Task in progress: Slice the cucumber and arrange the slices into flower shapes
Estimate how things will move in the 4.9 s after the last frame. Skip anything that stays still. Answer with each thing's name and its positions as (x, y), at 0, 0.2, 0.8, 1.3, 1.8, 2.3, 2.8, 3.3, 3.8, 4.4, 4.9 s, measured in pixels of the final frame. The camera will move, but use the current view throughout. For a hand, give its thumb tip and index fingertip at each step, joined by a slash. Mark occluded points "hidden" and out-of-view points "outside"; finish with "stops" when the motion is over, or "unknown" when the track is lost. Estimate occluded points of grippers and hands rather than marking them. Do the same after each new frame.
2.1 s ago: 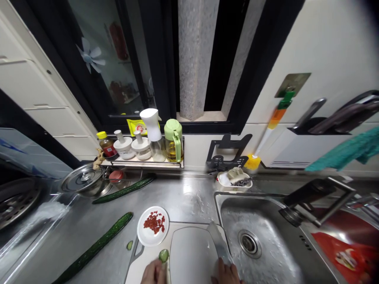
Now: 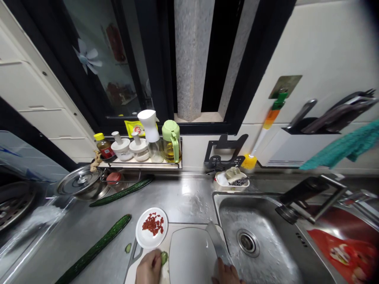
thin cucumber slice: hidden hidden hidden (186, 267) (189, 271) (192, 258) (193, 240) (194, 238) (194, 238) hidden hidden
left hand: (159, 254)/(160, 259) (159, 254)/(159, 260) (157, 255)/(157, 260) (184, 266)/(184, 270) (186, 256)/(187, 269) (192, 254)/(189, 248) (189, 233)/(193, 237) (187, 229)/(190, 232) (186, 238)/(192, 233) (183, 247)/(192, 236) (180, 249)/(192, 236)

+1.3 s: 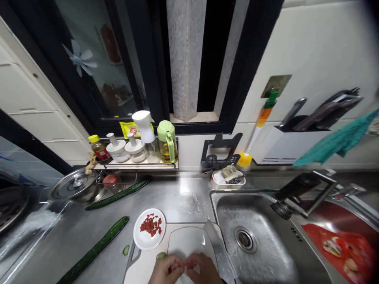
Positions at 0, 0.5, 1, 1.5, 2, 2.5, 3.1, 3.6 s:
thin cucumber slice: (184, 266) (187, 270) (190, 257) (191, 239) (192, 237) (192, 237) hidden hidden
left hand: (182, 265)/(183, 270) (184, 255)/(185, 268) (190, 253)/(187, 248) (186, 232)/(191, 236) (185, 229)/(188, 231) (184, 238)/(189, 232) (181, 247)/(190, 236) (179, 248)/(190, 236)
right hand: (191, 270)/(186, 268) (192, 268)/(190, 272) (196, 262)/(195, 264) (197, 239)/(193, 242) (198, 237)/(194, 237) (203, 247)/(195, 238) (199, 253)/(191, 242) (198, 254)/(190, 241)

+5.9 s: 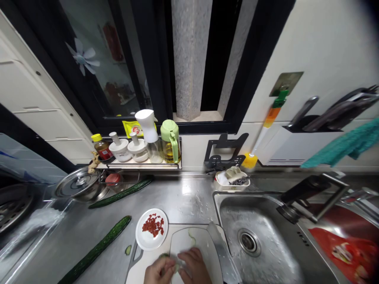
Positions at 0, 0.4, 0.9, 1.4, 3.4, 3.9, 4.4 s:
thin cucumber slice: (177, 266) (183, 262) (191, 256) (192, 238) (189, 240) stops
thin cucumber slice: hidden hidden hidden hidden (164, 259) (164, 262) (171, 264)
right hand: (184, 271)/(178, 260) (189, 260)/(187, 263) (196, 254)/(193, 257) (198, 230)/(195, 233) unknown

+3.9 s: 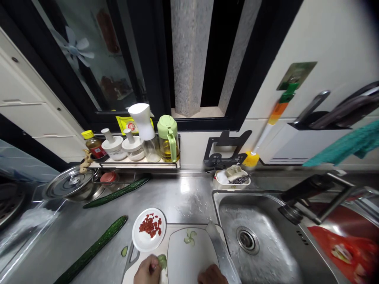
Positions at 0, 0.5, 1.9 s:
thin cucumber slice: (162, 263) (169, 266) (204, 264)
left hand: (157, 262)/(156, 269) (170, 261)/(169, 267) (198, 267)/(199, 266)

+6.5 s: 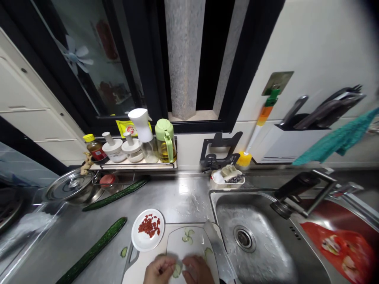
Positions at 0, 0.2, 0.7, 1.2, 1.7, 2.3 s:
thin cucumber slice: (176, 270) (184, 273) (194, 275) (203, 269) (205, 258) (206, 255)
left hand: (175, 264)/(175, 265) (183, 263)/(183, 264) (194, 261)/(195, 275) (202, 268)/(199, 266) (198, 251)/(202, 254) (199, 249)/(204, 253)
right hand: (188, 273)/(183, 266) (189, 269)/(187, 272) (199, 275)/(197, 275) (213, 277)/(208, 273) (213, 257)/(209, 260) (213, 260)/(207, 258)

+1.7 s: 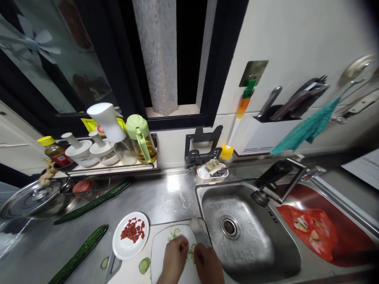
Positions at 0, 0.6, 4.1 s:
left hand: (183, 248)/(187, 251) (184, 246)/(190, 249) (160, 271)/(155, 275)
right hand: (198, 251)/(195, 255) (199, 254)/(194, 252) (173, 276)/(166, 263)

